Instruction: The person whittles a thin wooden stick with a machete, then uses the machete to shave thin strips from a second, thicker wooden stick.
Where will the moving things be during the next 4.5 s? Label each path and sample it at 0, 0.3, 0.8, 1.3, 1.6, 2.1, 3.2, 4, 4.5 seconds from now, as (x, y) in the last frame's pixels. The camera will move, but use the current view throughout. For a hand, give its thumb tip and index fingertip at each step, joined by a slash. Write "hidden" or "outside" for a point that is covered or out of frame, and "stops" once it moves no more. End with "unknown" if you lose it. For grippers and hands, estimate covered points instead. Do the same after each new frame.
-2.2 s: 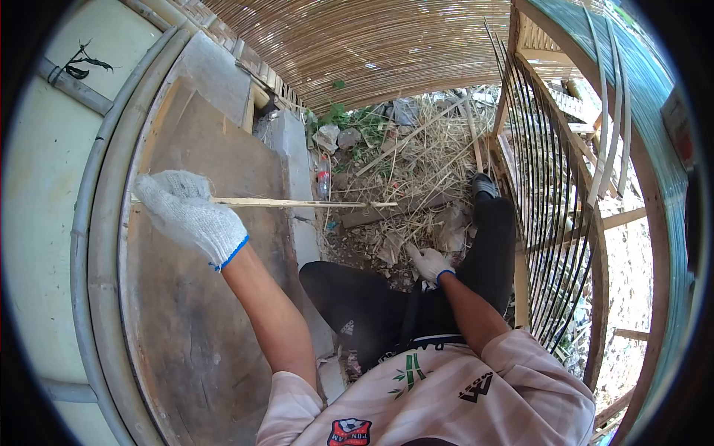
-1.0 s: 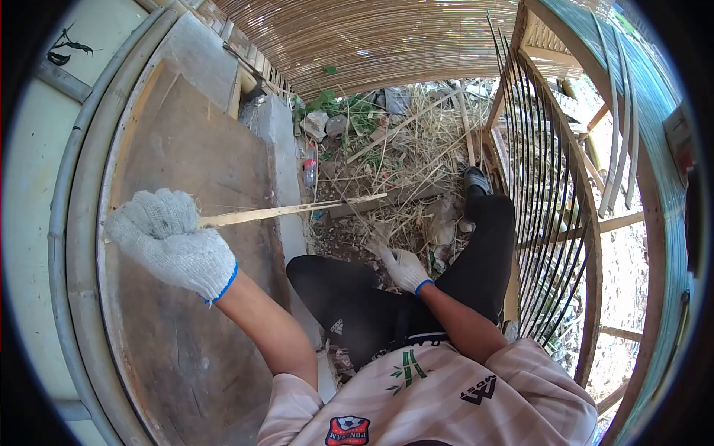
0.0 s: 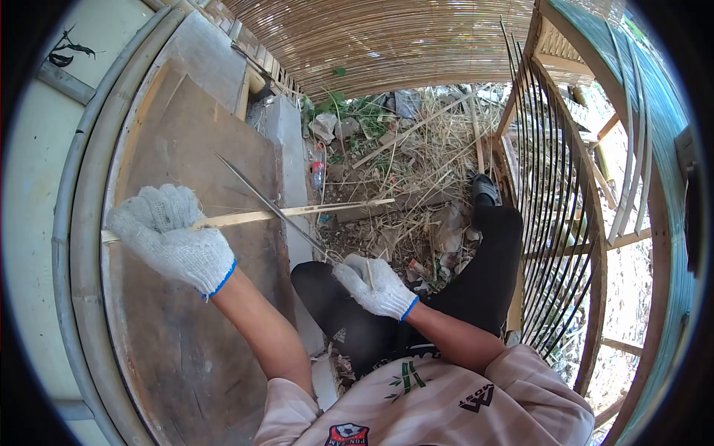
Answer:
thin bamboo stick: (266, 215) (264, 212) (278, 200) (277, 204) (288, 178) (293, 188) (303, 175) (307, 173) (315, 175)
machete: (281, 213) (289, 216) (379, 220) (377, 219) (385, 218) (382, 212) (371, 192) (367, 190) (388, 206)
left hand: (121, 207)/(148, 222) (118, 207)/(146, 221) (121, 189)/(154, 221) (114, 199)/(149, 218) (120, 204)/(143, 164) (306, 169)/(322, 183) (306, 150)/(324, 178) (313, 149)/(331, 177) (321, 153)/(338, 180)
right hand: (337, 270)/(346, 277) (342, 265)/(353, 271) (403, 249)/(410, 264) (397, 248)/(405, 258) (401, 241)/(407, 256) (402, 238)/(406, 258) (394, 217)/(398, 233) (393, 218)/(397, 231) (402, 224)/(405, 236)

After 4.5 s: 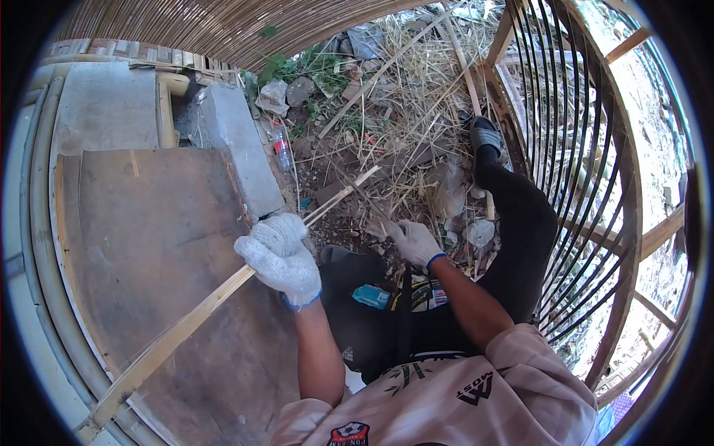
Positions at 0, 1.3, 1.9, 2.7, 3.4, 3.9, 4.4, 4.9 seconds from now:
thin bamboo stick: (240, 277) (258, 242) (234, 268) (244, 264) (248, 254) (251, 233) (251, 243) (247, 260)
machete: (368, 201) (395, 188) (387, 182) (364, 190) (356, 184) (333, 186) (329, 188) (368, 184)
left hand: (233, 243)/(275, 257) (212, 232)/(257, 249) (227, 239)/(265, 253) (236, 289)/(287, 239) (224, 286)/(275, 239) (213, 277)/(257, 226) (217, 286)/(264, 235) (218, 302)/(263, 247)
right hand: (389, 225)/(397, 229) (412, 203)/(424, 214) (401, 196)/(415, 209) (391, 217)/(397, 224) (387, 216)/(397, 226) (376, 222)/(389, 229) (374, 225)/(385, 231) (394, 213)/(407, 224)

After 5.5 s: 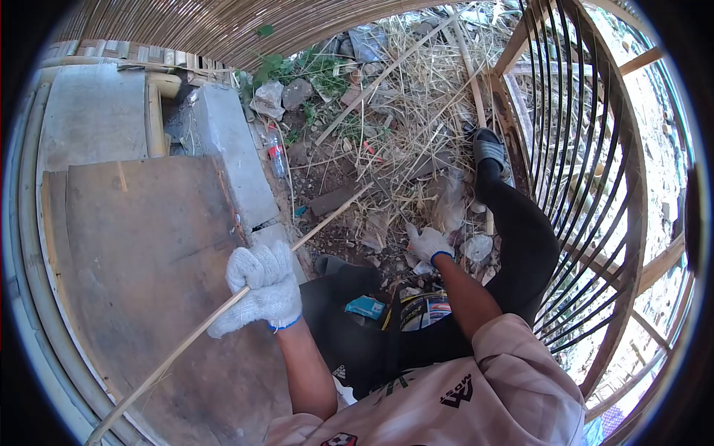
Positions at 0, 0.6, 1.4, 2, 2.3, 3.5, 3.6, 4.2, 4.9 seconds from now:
thin bamboo stick: (243, 292) (216, 309) (215, 317) (224, 300) (224, 294) (209, 309) (212, 315) (220, 327) (224, 323)
machete: (393, 207) (372, 196) (361, 201) (399, 202) (385, 203) (329, 223) (306, 234) (351, 217) (353, 216)
left hand: (211, 338)/(253, 282) (210, 331)/(252, 277) (208, 336)/(247, 293) (202, 328)/(244, 283) (199, 321)/(241, 277) (209, 317)/(251, 281) (220, 324)/(264, 288) (223, 339)/(264, 299) (218, 335)/(263, 301)
right hand: (408, 225)/(417, 241) (395, 222)/(407, 234) (388, 231)/(401, 236) (415, 219)/(429, 232) (407, 224)/(416, 237) (366, 259)/(377, 259) (364, 275)/(378, 272) (384, 251)/(397, 257) (384, 248)/(399, 250)

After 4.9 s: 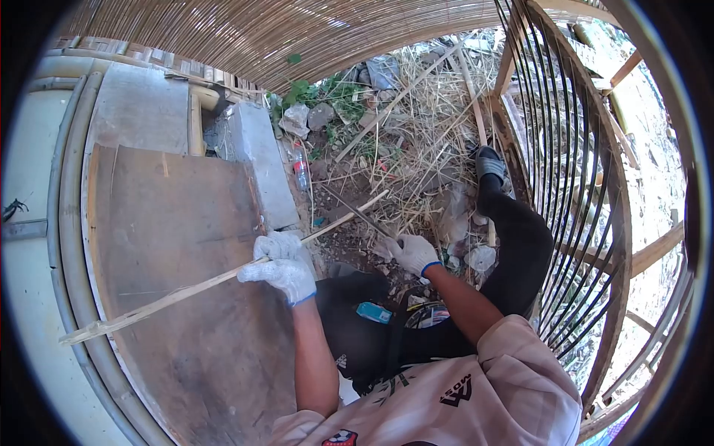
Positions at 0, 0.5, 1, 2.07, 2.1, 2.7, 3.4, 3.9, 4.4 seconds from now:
thin bamboo stick: (240, 271) (247, 264) (274, 223) (246, 224) (245, 226) (224, 251) (242, 236) (252, 232) (246, 237)
machete: (360, 215) (381, 204) (371, 205) (396, 203) (395, 201) (300, 216) (346, 212) (335, 217) (351, 212)
left hand: (233, 278)/(275, 260) (232, 273)/(275, 253) (215, 250)/(258, 234) (209, 239)/(255, 228) (211, 239)/(256, 228) (222, 245)/(257, 242) (215, 243)/(249, 238) stops
right hand: (386, 242)/(401, 249) (402, 227)/(415, 235) (399, 229)/(408, 237) (412, 218)/(428, 230) (411, 219)/(428, 230) (341, 249)/(358, 257) (380, 239)/(394, 250) (374, 239)/(388, 244) (383, 237)/(397, 236)

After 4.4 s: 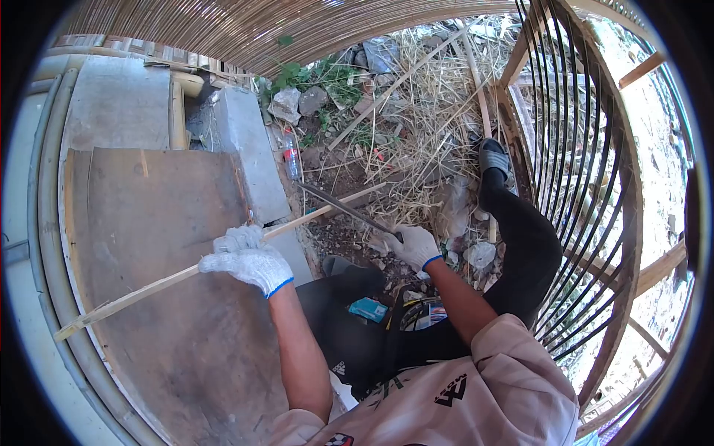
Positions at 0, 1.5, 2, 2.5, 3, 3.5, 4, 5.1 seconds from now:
thin bamboo stick: (234, 251) (258, 226) (250, 230) (266, 215) (240, 222) (229, 241) (233, 251) (206, 258)
machete: (348, 210) (355, 203) (389, 200) (378, 199) (407, 205) (325, 205) (343, 209) (397, 205)
left hand: (195, 262)/(234, 254) (194, 244)/(233, 241) (192, 244)/(230, 239) (192, 233)/(231, 232) (190, 248)/(232, 226) (203, 257)/(241, 235) (201, 266)/(240, 252) (168, 279)/(206, 261)
right hand: (383, 238)/(397, 235) (387, 230)/(400, 239) (406, 222)/(417, 235) (404, 225)/(416, 237) (419, 221)/(432, 238) (364, 242)/(377, 247) (377, 240)/(388, 245) (412, 219)/(427, 232)

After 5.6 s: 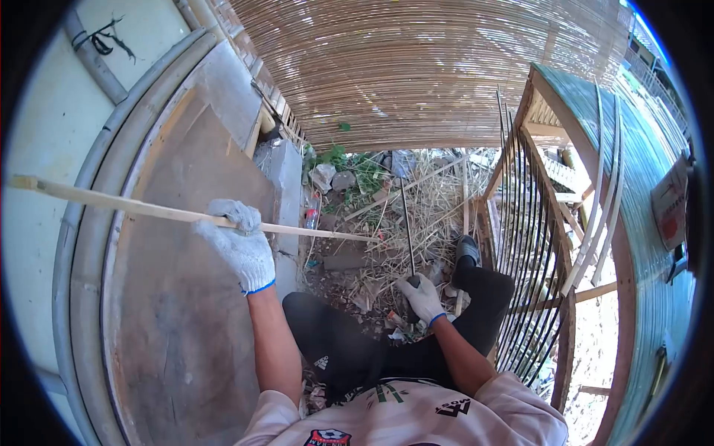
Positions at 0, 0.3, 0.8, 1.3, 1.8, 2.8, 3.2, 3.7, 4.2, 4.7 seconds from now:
thin bamboo stick: (229, 222) (222, 207) (276, 136) (313, 196) (354, 253) (367, 260) (363, 259) (362, 266) (372, 278) (360, 269)
machete: (407, 231) (395, 222) (403, 214) (416, 198) (382, 217) (394, 218) (395, 220) (413, 220) stops
left hand: (190, 225)/(228, 216) (175, 196)/(211, 188) (223, 97)/(245, 90) (269, 116)/(279, 112) (358, 259)/(368, 250) (361, 277)/(374, 279) (359, 288)/(350, 279) (370, 296)/(374, 281) (368, 310)/(360, 297) (362, 303)/(369, 294)
right hand: (398, 281)/(405, 289) (388, 290)/(396, 284) (402, 290)/(408, 274) (383, 300)/(393, 300) (364, 304)/(378, 305) (367, 298)/(380, 298) (368, 300)/(383, 300) (372, 301)/(381, 299) (381, 304)/(388, 297) (372, 304)/(378, 292)

